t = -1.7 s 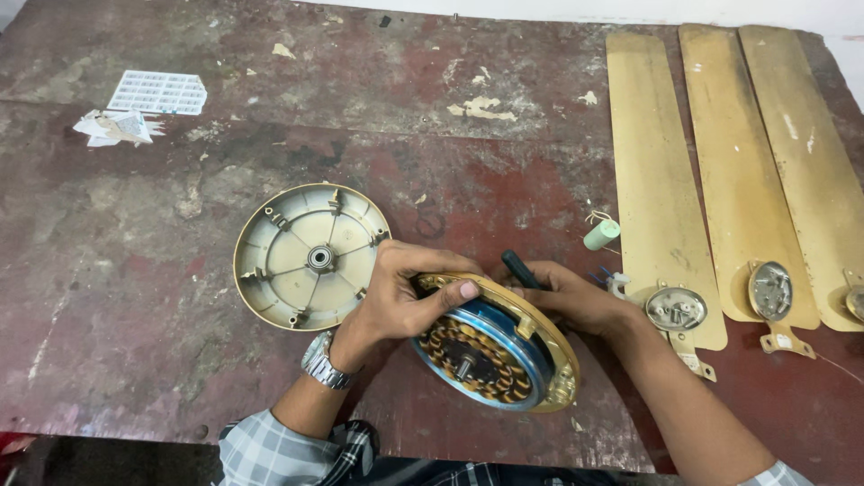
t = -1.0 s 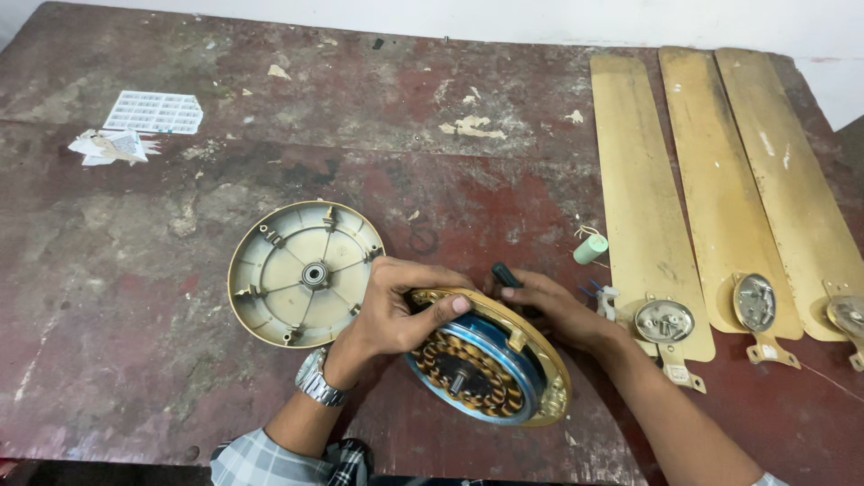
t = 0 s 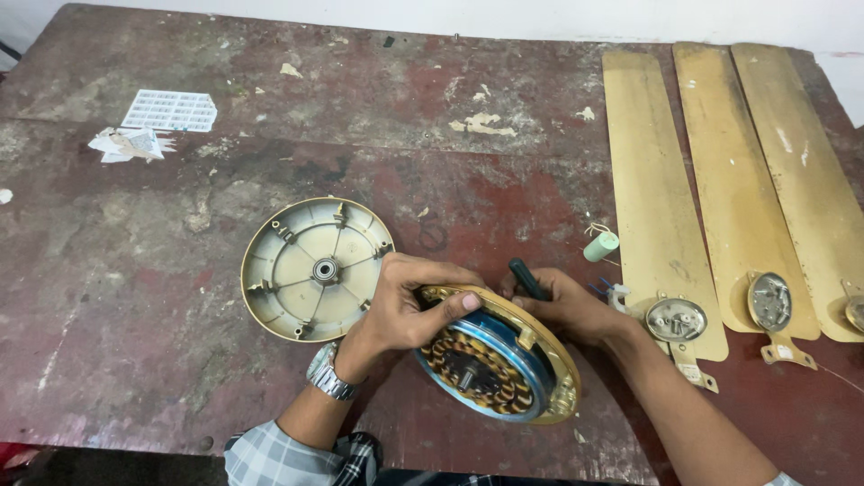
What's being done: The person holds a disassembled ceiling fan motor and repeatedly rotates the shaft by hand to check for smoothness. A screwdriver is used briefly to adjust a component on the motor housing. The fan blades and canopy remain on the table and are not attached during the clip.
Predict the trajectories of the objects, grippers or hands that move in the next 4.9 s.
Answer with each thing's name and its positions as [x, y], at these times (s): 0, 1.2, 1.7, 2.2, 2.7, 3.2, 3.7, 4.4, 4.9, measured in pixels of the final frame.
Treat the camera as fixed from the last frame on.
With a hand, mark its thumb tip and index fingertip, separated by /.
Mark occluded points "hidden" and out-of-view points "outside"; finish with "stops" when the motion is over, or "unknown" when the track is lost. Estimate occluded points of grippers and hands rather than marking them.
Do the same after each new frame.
ceiling fan motor in gold housing: [494, 355] [494, 353] [495, 354] [497, 354] [497, 357] [493, 348] [478, 302] [472, 256] [473, 258]
screwdriver with dark green handle: [527, 279] [523, 280] [521, 280] [520, 280] [533, 281] [527, 281] [542, 240] [557, 251] [558, 250]
left hand: [478, 296]/[481, 286] [476, 297]/[481, 287] [476, 298]/[482, 287] [479, 299]/[484, 289] [478, 303]/[483, 292] [479, 288]/[478, 279] [444, 235]/[445, 232] [422, 218]/[422, 209] [429, 230]/[422, 209]
right hand: [510, 304]/[504, 304] [512, 305]/[501, 314] [513, 298]/[500, 311] [514, 294]/[499, 311] [517, 317]/[507, 298] [507, 310]/[491, 307] [539, 243]/[517, 266] [530, 261]/[527, 255] [530, 260]/[526, 253]

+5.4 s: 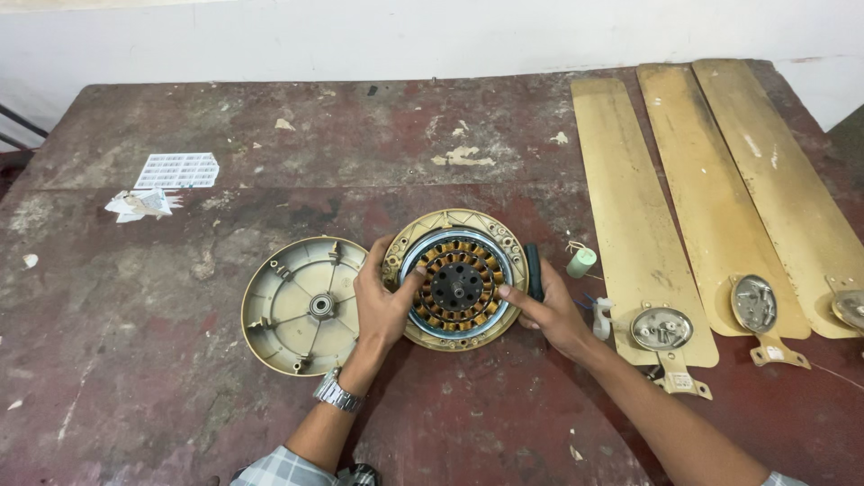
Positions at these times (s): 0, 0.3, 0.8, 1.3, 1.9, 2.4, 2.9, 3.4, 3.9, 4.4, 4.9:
left hand: [419, 268]/[405, 241] [423, 262]/[406, 237] [411, 279]/[404, 243] [399, 249]/[406, 244] [420, 257]/[403, 245] [421, 264]/[405, 244] [413, 284]/[403, 245] [424, 266]/[409, 246] [414, 288]/[403, 245] [419, 257]/[407, 246] [420, 271]/[405, 246]

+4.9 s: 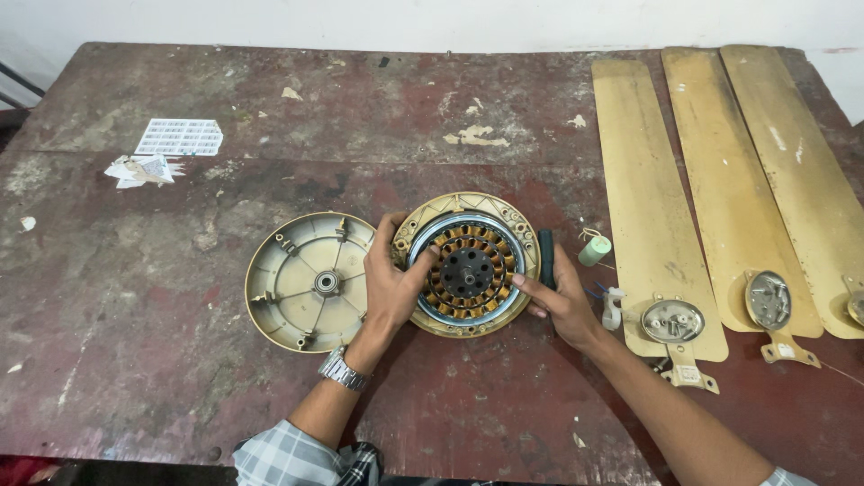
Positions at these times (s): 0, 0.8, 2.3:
right hand: [517, 277]/[522, 256] [516, 276]/[520, 256] [509, 293]/[535, 237]

